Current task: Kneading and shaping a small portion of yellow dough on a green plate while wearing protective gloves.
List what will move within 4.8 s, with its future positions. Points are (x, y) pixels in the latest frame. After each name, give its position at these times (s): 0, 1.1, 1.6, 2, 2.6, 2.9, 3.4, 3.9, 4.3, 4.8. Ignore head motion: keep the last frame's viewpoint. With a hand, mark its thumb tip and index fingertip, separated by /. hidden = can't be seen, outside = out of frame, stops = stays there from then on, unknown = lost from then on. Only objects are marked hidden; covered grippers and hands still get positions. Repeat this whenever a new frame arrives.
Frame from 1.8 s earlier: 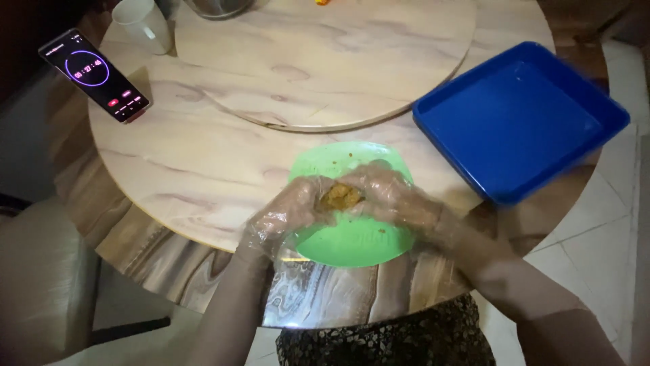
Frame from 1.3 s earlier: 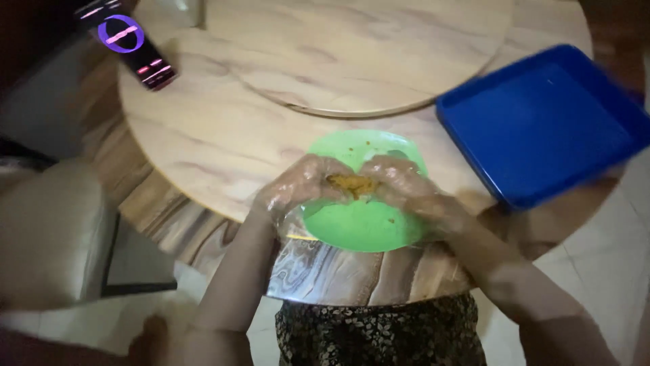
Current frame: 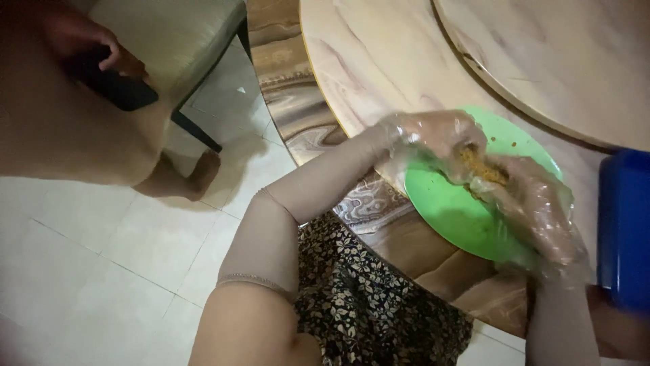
yellow dough: (481, 168) (481, 177) (480, 172) (483, 173) (475, 177) (482, 176) (490, 177) (484, 183) (486, 178) (477, 168)
left hand: (458, 179)/(479, 161) (449, 161)/(455, 154) (465, 183)/(463, 173) (467, 191)/(468, 175) (475, 179)/(486, 173) (477, 175)/(477, 174) (501, 164)/(492, 164) (475, 205)/(484, 186) (483, 189)/(485, 180) (474, 179)/(495, 164)
right hand: (475, 187)/(487, 155) (516, 196)/(508, 179) (487, 177)/(479, 167) (490, 179)/(486, 167) (485, 192)/(489, 163) (499, 184)/(495, 179) (502, 168)/(493, 158) (479, 205)/(483, 175) (494, 201)/(507, 162) (460, 182)/(492, 162)

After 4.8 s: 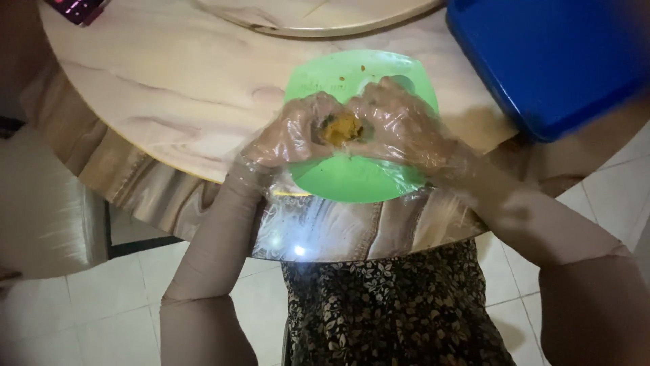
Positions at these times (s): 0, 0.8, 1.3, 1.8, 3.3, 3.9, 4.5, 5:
yellow dough: (341, 128) (352, 126) (353, 132) (351, 123) (352, 123) (352, 122) (354, 132) (353, 129)
left hand: (343, 142)/(347, 118) (337, 142)/(331, 126) (349, 144)/(339, 132) (340, 145)/(333, 123) (354, 134)/(335, 135) (332, 136)/(321, 124) (348, 141)/(336, 142) (342, 122)/(337, 122)
right hand: (341, 148)/(353, 109) (370, 112)/(372, 110) (354, 148)/(348, 119) (427, 135)/(374, 77) (369, 104)/(351, 104) (401, 113)/(374, 96) (352, 136)/(351, 126) (371, 115)/(353, 102)

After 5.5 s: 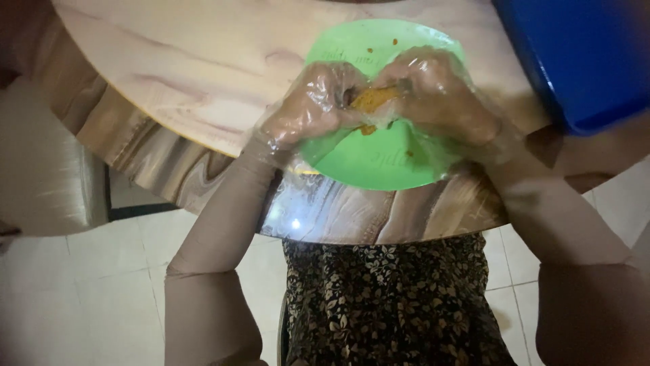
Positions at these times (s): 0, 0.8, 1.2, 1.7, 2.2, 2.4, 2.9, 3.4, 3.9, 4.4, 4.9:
yellow dough: (374, 101) (363, 111) (363, 112) (364, 98) (366, 109) (360, 110) (370, 112) (367, 102) (371, 110) stops
left hand: (378, 119)/(375, 101) (373, 129)/(377, 88) (370, 125)/(364, 109) (376, 115)/(373, 99) (377, 121)/(371, 109) (368, 124)/(370, 109) (355, 135)/(360, 96) (363, 114)/(359, 114) (376, 137)/(378, 101) (376, 123)/(366, 109) (366, 112)/(369, 110)
right hand: (384, 100)/(378, 85) (369, 131)/(360, 91) (362, 130)/(366, 113) (378, 101)/(366, 80) (374, 110)/(367, 100) (375, 112)/(367, 97) (379, 127)/(375, 87) (396, 94)/(389, 89) (396, 141)/(366, 91) (378, 118)/(367, 90) (389, 111)/(370, 98)

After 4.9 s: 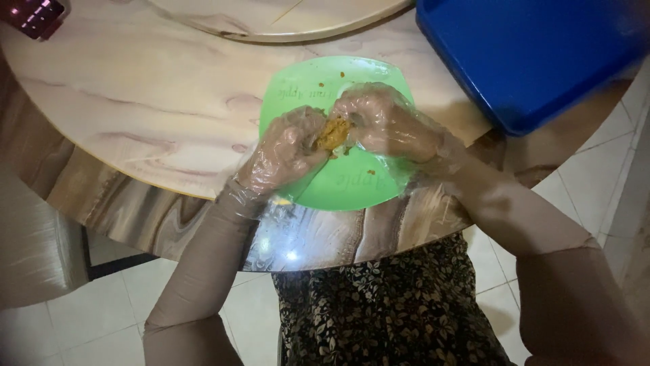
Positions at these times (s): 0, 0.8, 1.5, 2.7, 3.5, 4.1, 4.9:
yellow dough: (333, 134) (318, 137) (331, 144) (326, 135) (312, 139) (322, 155) (314, 164)
green plastic plate: (337, 132) (337, 132) (337, 132) (337, 132) (339, 130) (344, 172) (346, 170)
left hand: (326, 137)/(327, 135) (337, 150)/(323, 139) (316, 138)/(296, 129) (323, 151)/(323, 128) (285, 90)/(278, 63) (286, 143)/(288, 115) (289, 142)/(286, 121)
right hand: (347, 133)/(328, 123) (330, 144)/(331, 131) (340, 178)/(315, 119) (346, 147)/(331, 119) (334, 169)/(298, 130) (320, 167)/(301, 143) (313, 176)/(303, 162)

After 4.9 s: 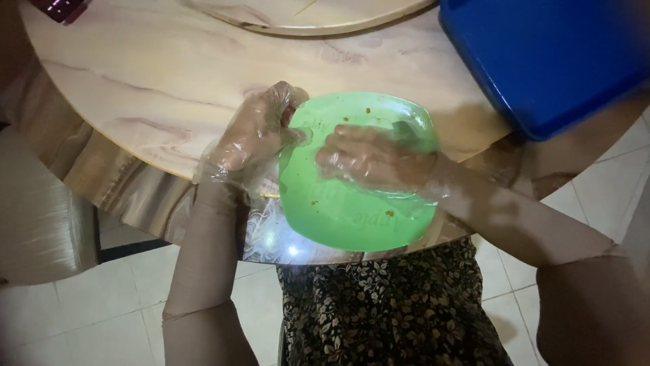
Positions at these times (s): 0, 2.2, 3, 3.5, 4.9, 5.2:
yellow dough: (327, 163) (346, 166) (338, 158) (334, 162) (355, 164) (352, 167)
left hand: (303, 139)/(302, 119) (305, 136)/(303, 113) (308, 137)/(305, 117) (309, 136)/(307, 117) (314, 167)/(298, 103) (359, 195)/(366, 140)
right hand: (325, 175)/(317, 160) (402, 147)/(357, 139) (344, 160)/(343, 150) (328, 171)/(320, 166) (355, 175)/(350, 149) (345, 164)/(352, 174)

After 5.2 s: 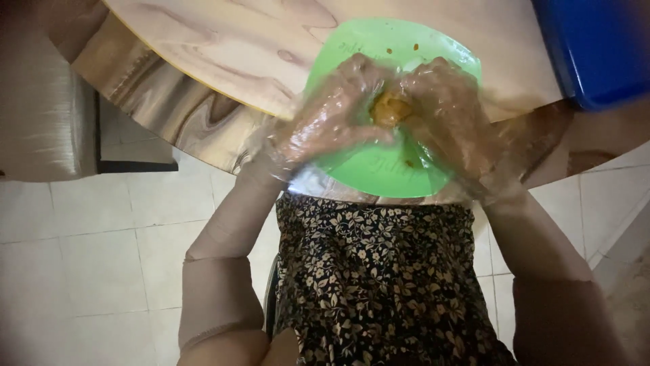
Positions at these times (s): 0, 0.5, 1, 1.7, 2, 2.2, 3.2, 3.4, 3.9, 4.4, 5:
yellow dough: (391, 110) (401, 108) (400, 117) (399, 100) (387, 119) (381, 118) (374, 106) (379, 105) (359, 116) hidden hidden
left hand: (395, 143)/(412, 81) (398, 123)/(405, 87) (381, 110)/(393, 100) (415, 110)/(407, 93) (432, 124)/(432, 94) (421, 135)/(427, 103) (379, 130)/(368, 119) (367, 136)/(370, 115) (343, 125)/(368, 78) (334, 115)/(364, 74) (320, 119)/(360, 61)
right hand: (386, 102)/(389, 118) (414, 121)/(398, 89) (409, 107)/(398, 105) (399, 96)/(408, 109) (381, 126)/(394, 117) (387, 114)/(391, 108) (379, 153)/(372, 123) (388, 130)/(372, 119) (360, 155)/(357, 75) (347, 131)/(333, 115) (361, 142)/(346, 111)

